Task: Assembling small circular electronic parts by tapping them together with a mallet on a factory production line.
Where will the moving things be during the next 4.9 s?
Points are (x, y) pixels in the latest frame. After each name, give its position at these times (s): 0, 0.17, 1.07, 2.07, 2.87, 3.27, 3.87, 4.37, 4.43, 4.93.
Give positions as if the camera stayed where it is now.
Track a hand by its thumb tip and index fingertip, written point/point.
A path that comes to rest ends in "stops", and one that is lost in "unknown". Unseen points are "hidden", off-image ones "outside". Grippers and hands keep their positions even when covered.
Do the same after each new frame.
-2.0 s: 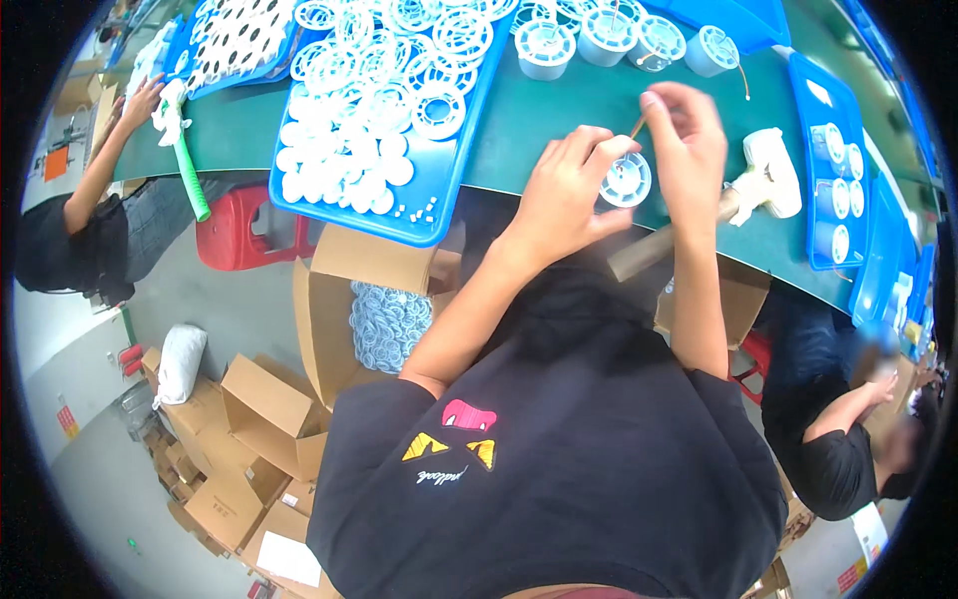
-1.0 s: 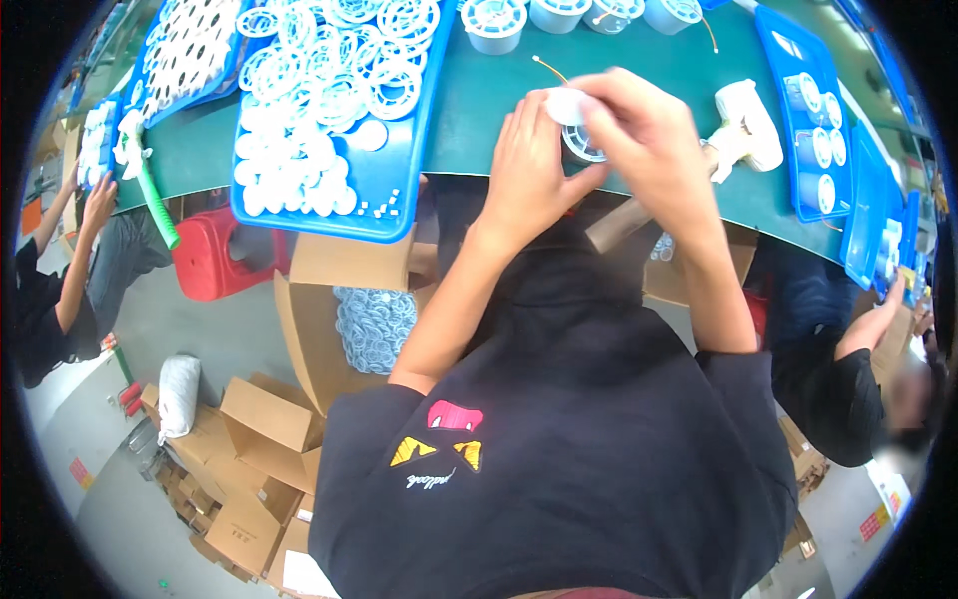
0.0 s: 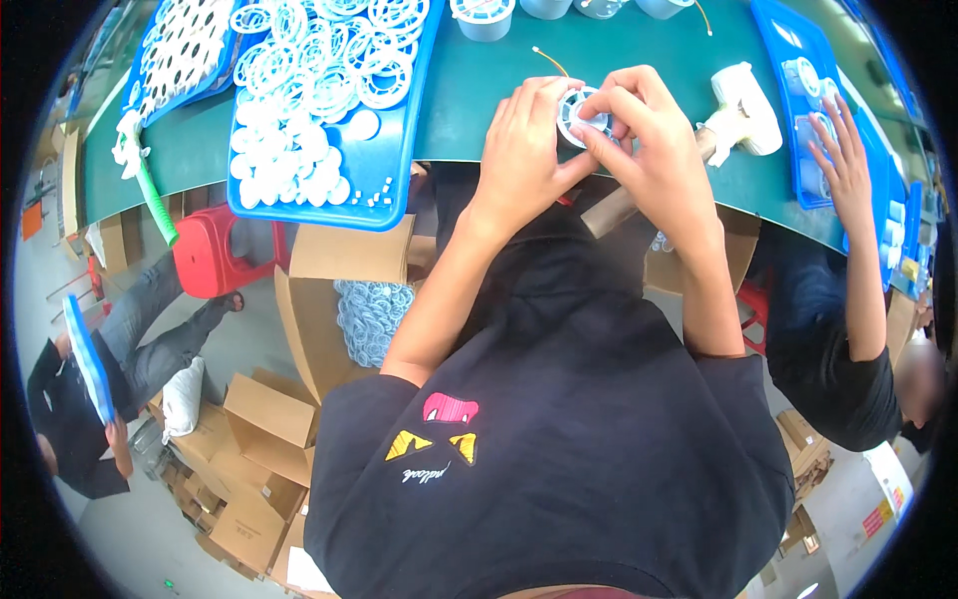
white cylindrical housing with orange wire: (581, 120) (583, 119) (584, 123) (600, 104) (582, 131) stops
mallet with white wrapped head: (716, 136) (716, 136) (716, 136) (716, 136) (716, 136) (716, 136) (716, 136) (745, 149) (744, 148) (725, 122)
left hand: (594, 150)/(576, 88) (592, 150)/(575, 88) (594, 149)/(577, 88) (599, 151)/(582, 88) (596, 155)/(572, 94) (588, 144)/(569, 93) (614, 148)/(572, 92) (617, 156)/(570, 96) (619, 157)/(572, 97) (613, 151)/(574, 93)
right hand: (584, 135)/(594, 111) (583, 128)/(596, 111) (596, 107)/(600, 95) (391, 93)/(388, 81) (592, 145)/(607, 78) (580, 150)/(594, 89) (601, 142)/(613, 95) (733, 157)/(781, 126) (732, 156)/(776, 124) (678, 132)/(687, 99)

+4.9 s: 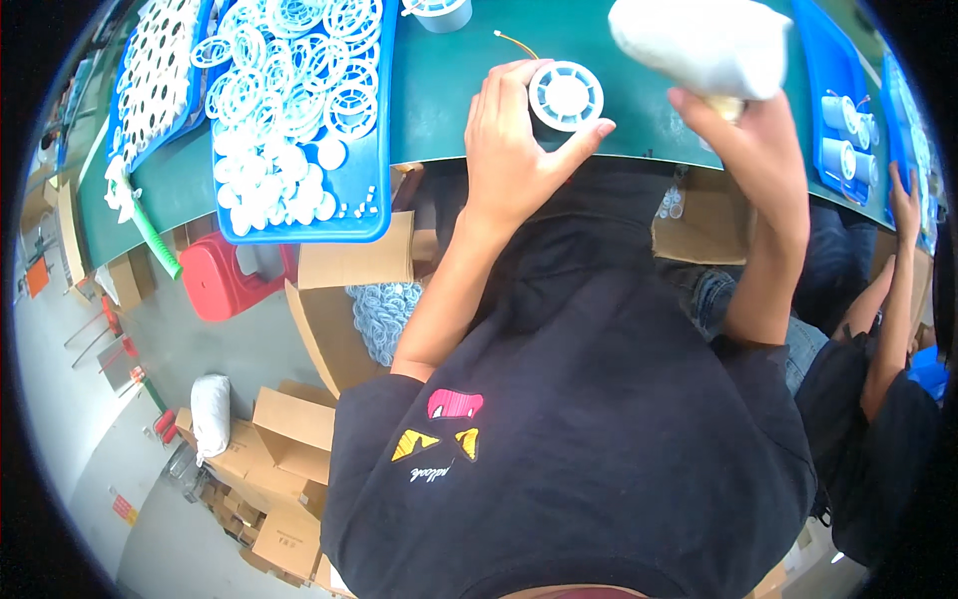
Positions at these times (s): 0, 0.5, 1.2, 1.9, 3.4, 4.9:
white cylindrical housing with orange wire: (564, 103) (562, 103) (568, 109) (560, 92) (552, 82) (490, 94)
small white disc: (566, 94) (565, 96) (572, 102) (562, 86) (555, 74) hidden
white spoked ring cover: (566, 94) (565, 96) (572, 102) (562, 86) (556, 76) hidden
mallet with white wrapped head: (716, 82) (648, 67) (698, 75) (702, 89) (712, 79) (708, 66)
left hand: (600, 126)/(549, 71) (596, 126)/(544, 71) (588, 136)/(555, 68) (577, 122)/(513, 43) (581, 123)/(509, 51) (449, 84)/(466, 34)
right hand: (666, 98)/(671, 61) (623, 87)/(621, 59) (636, 91)/(634, 67) (640, 99)/(640, 79) (641, 86)/(646, 67) (700, 61)/(738, 49)

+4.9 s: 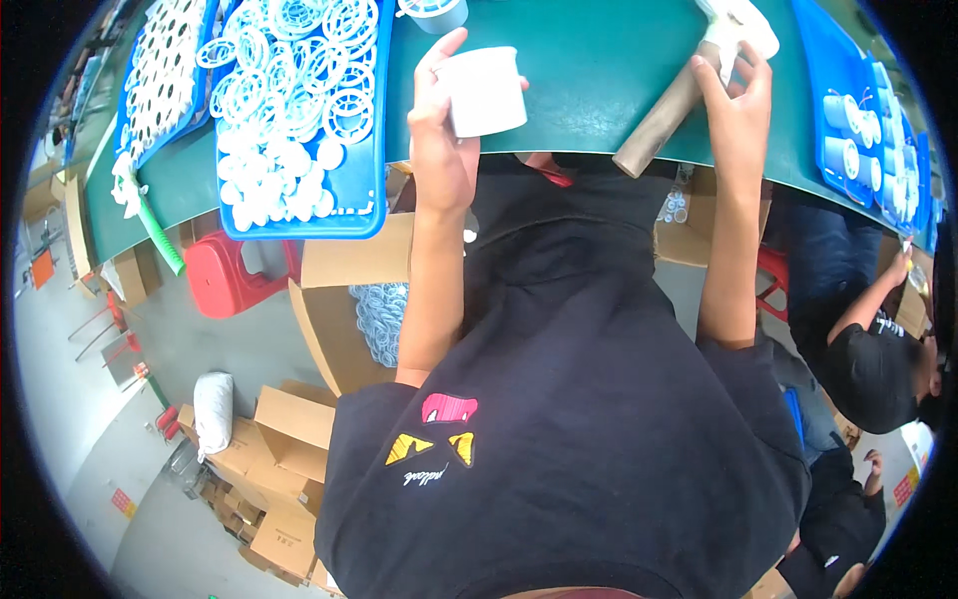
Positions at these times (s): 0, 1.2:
white cylindrical housing with orange wire: (484, 91) (831, 94)
mallet with white wrapped head: (707, 63) (695, 45)
left hand: (442, 81)/(460, 33) (521, 87)/(512, 57)
right hand: (697, 57)/(737, 45) (822, 88)/(845, 82)

